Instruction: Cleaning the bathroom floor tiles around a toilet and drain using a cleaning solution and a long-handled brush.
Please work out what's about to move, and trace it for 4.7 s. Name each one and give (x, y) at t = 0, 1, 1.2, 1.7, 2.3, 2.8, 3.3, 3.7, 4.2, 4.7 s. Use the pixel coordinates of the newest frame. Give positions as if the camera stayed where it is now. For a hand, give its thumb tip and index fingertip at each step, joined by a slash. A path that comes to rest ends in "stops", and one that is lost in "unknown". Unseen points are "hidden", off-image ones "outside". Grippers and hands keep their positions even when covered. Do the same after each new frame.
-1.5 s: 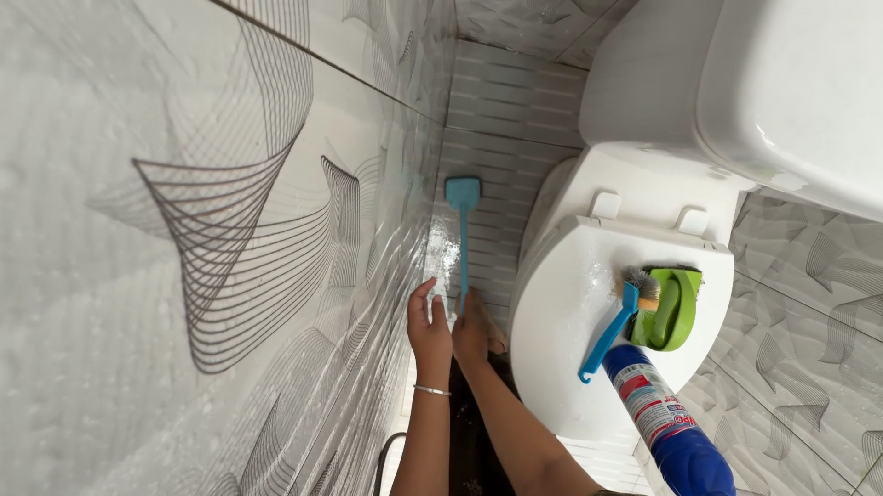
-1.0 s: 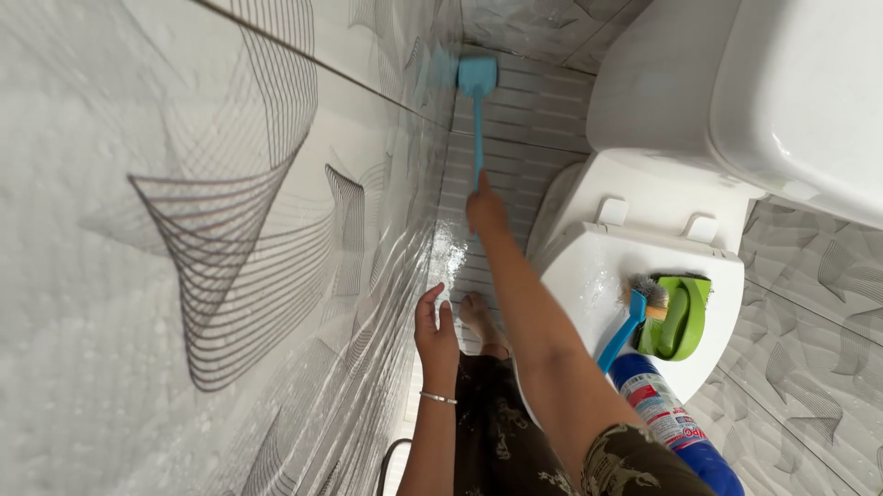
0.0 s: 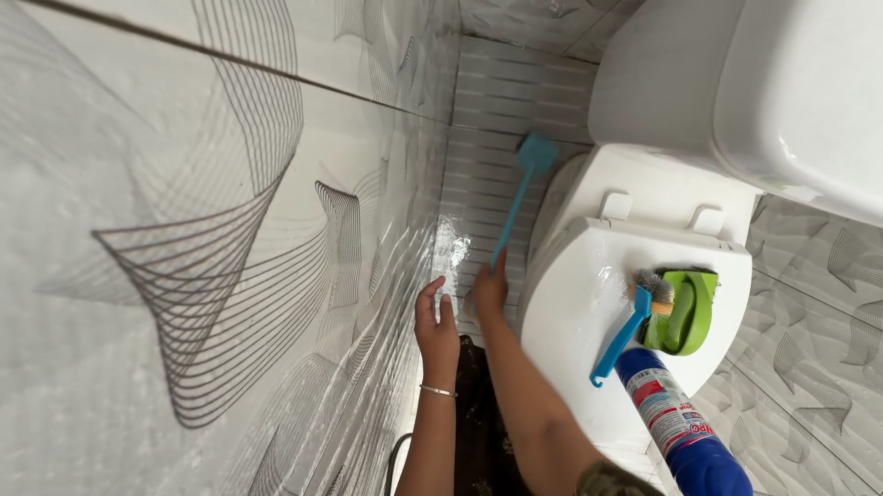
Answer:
light blue long-handled scrub brush: (516, 205) (577, 160) (550, 127) (573, 126) (557, 135) (499, 106) (543, 114) (498, 107) (558, 116) (517, 114)
right hand: (486, 267)/(504, 247) (501, 183)/(507, 157) (513, 166)/(534, 151) (529, 148)/(524, 144) (515, 175)/(537, 159) (503, 136)/(496, 150) (528, 142)/(517, 136) (496, 139)/(481, 143) (532, 139)/(522, 139) (515, 153)/(497, 149)

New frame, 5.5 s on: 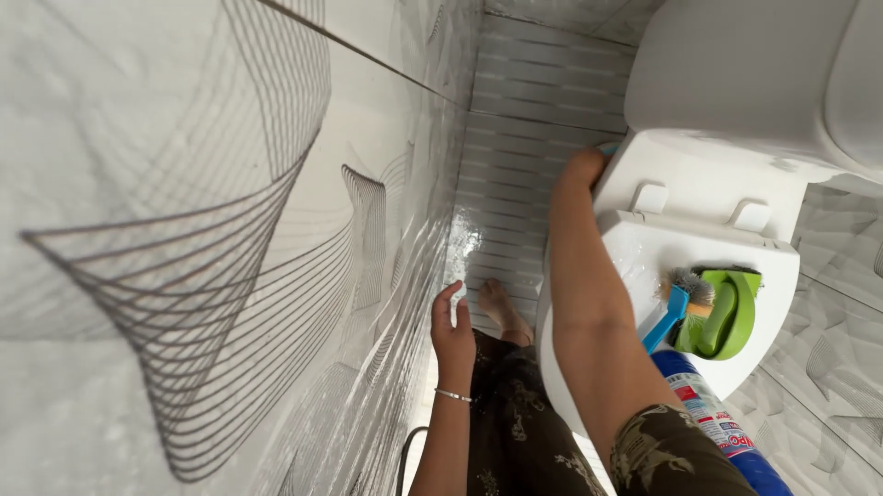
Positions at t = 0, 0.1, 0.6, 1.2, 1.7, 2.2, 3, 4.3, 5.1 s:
light blue long-handled scrub brush: (608, 147) (612, 141) (578, 124) (597, 162) (550, 186) (523, 244) (568, 163) (486, 173) (481, 272)
left hand: (463, 300)/(461, 284) (464, 303)/(463, 287) (455, 301)/(453, 285) (451, 299)/(450, 284) (459, 299)/(456, 282) (451, 300)/(450, 285) (452, 300)/(450, 284) (451, 310)/(450, 295) (452, 336)/(450, 319)
right hand: (526, 165)/(533, 158) (518, 172)/(532, 161) (534, 164)/(557, 153) (547, 194)/(572, 188) (509, 240)/(533, 229) (494, 307)/(505, 300) (519, 216)/(537, 204) (480, 250)/(491, 225) (486, 328)/(494, 299)

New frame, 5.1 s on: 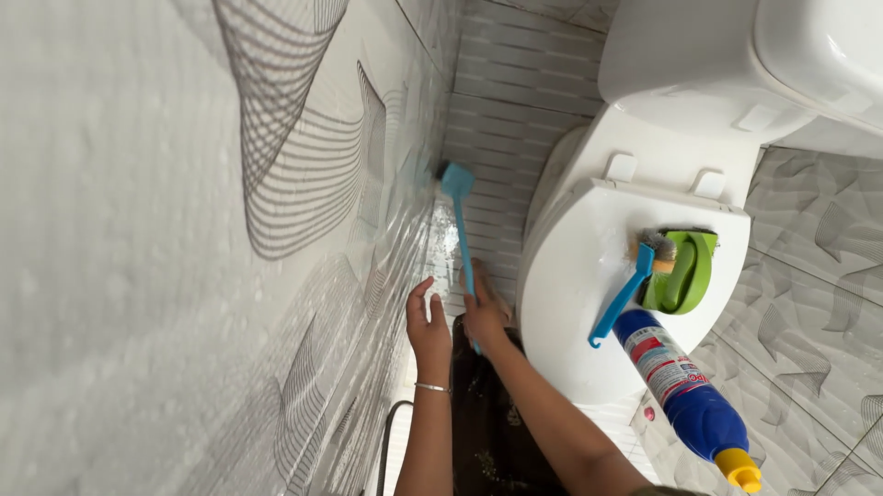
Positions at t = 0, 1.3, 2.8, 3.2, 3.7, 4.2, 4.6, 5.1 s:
light blue long-handled scrub brush: (462, 241) (462, 271) (447, 435) (449, 305) (448, 329) (437, 390) (441, 406) (450, 427)
left hand: (435, 295)/(432, 280) (434, 364)/(428, 348) (438, 451)/(431, 432) (433, 456)/(425, 435) (437, 453)/(430, 433) (430, 456)/(424, 437) (434, 462)/(429, 444) (454, 479)/(455, 464)
right hand: (467, 294)/(475, 267) (472, 335)/(477, 307) (456, 468)/(457, 450) (450, 350)/(456, 328) (450, 379)/(457, 357) (442, 437)/(449, 414) (455, 449)/(455, 427) (470, 467)/(464, 445)

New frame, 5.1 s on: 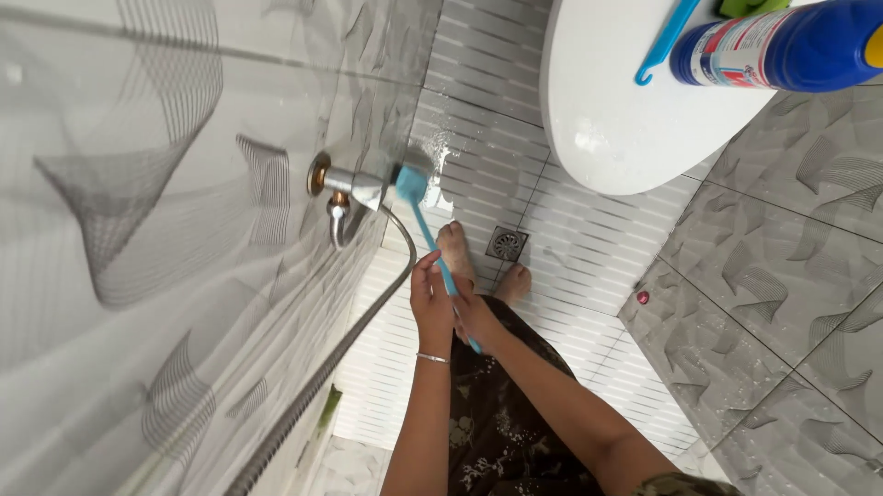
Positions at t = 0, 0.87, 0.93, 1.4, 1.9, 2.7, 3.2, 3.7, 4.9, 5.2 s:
light blue long-handled scrub brush: (433, 247) (423, 280) (432, 260) (411, 283) (400, 293) (436, 179) (430, 217) (425, 267) (447, 185) (438, 282)
left hand: (437, 268)/(439, 255) (427, 314)/(429, 301) (425, 316)/(427, 303) (416, 324)/(419, 311) (409, 327)/(413, 315) (397, 333)/(400, 320) (403, 313)/(406, 300) stops
right hand: (451, 289)/(446, 269) (441, 323)/(445, 297) (442, 317)/(446, 291) (404, 351)/(418, 321) (397, 365)/(405, 354) (437, 235)/(443, 213) (432, 272)/(438, 249) (437, 314)/(439, 294) (452, 240)/(457, 220) (443, 334)/(453, 310)

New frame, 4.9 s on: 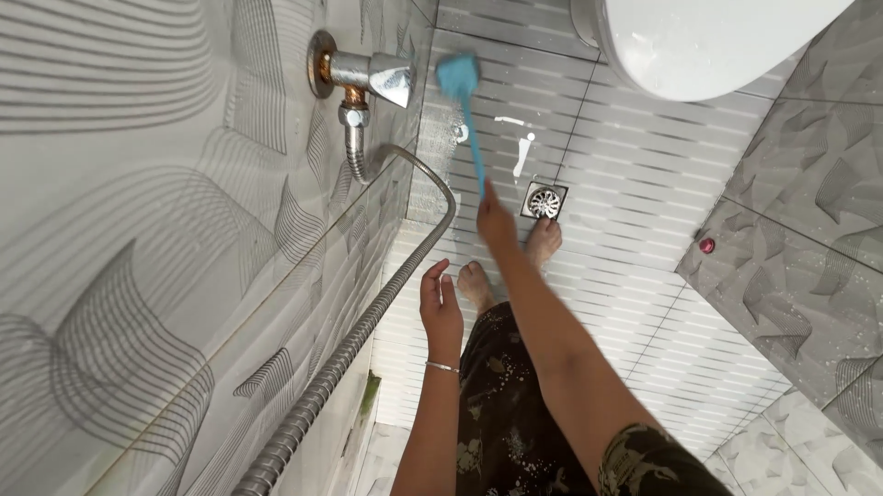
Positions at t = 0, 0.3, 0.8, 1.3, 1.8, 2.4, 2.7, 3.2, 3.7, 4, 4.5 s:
light blue long-handled scrub brush: (473, 138) (471, 251) (506, 123) (485, 195) (494, 195) (534, 65) (527, 122) (558, 115) (553, 9) (563, 158) outside
left hand: (446, 278)/(448, 264) (447, 279)/(448, 266) (449, 275)/(450, 260) (452, 267)/(453, 253) (462, 261)/(465, 247) (479, 251)/(478, 236) (488, 236)/(488, 222) (483, 230)/(483, 219) (482, 222)/(483, 210) stops
right hand: (484, 200)/(488, 177) (482, 307)/(491, 280) (506, 193)/(514, 172) (496, 252)/(501, 231) (514, 242)/(544, 212) (563, 134)/(561, 106) (562, 189)/(557, 162) (571, 199)/(578, 172) (558, 88)/(568, 54) (569, 233)/(578, 206) (524, 89)/(531, 56)

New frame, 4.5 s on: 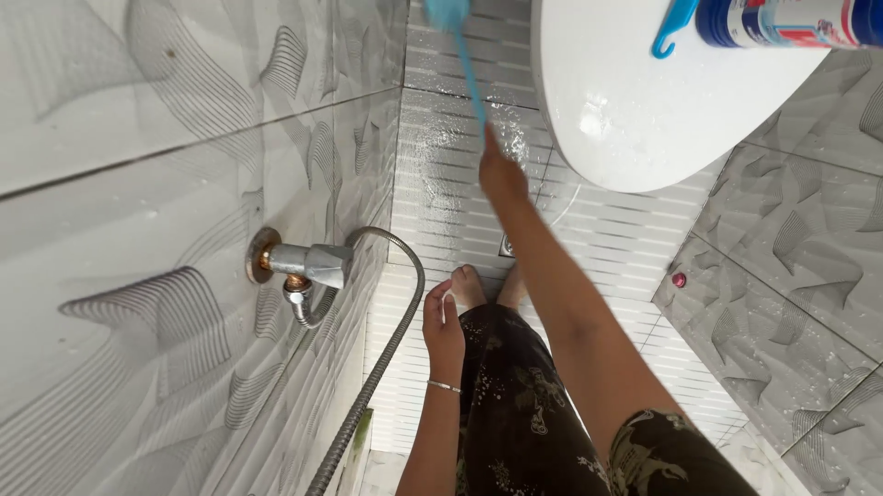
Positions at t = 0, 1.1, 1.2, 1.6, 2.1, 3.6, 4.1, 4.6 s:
light blue long-handled scrub brush: (468, 69) (477, 142) (471, 124) (485, 277) (501, 310) (531, 249) (539, 274) (552, 238)
left hand: (449, 296)/(452, 283) (454, 290)/(457, 276) (453, 291)/(455, 278) (453, 306)/(457, 292) (467, 347)/(468, 332) (483, 349)/(484, 335) (490, 351)/(492, 335) (499, 350)/(500, 334)
right hand: (488, 153)/(493, 121) (495, 221)/(502, 192) (484, 212)/(491, 184) (516, 345)/(515, 317) (542, 373)/(536, 343) (557, 320)/(561, 292) (555, 345)/(561, 319) (554, 309)/(567, 283)

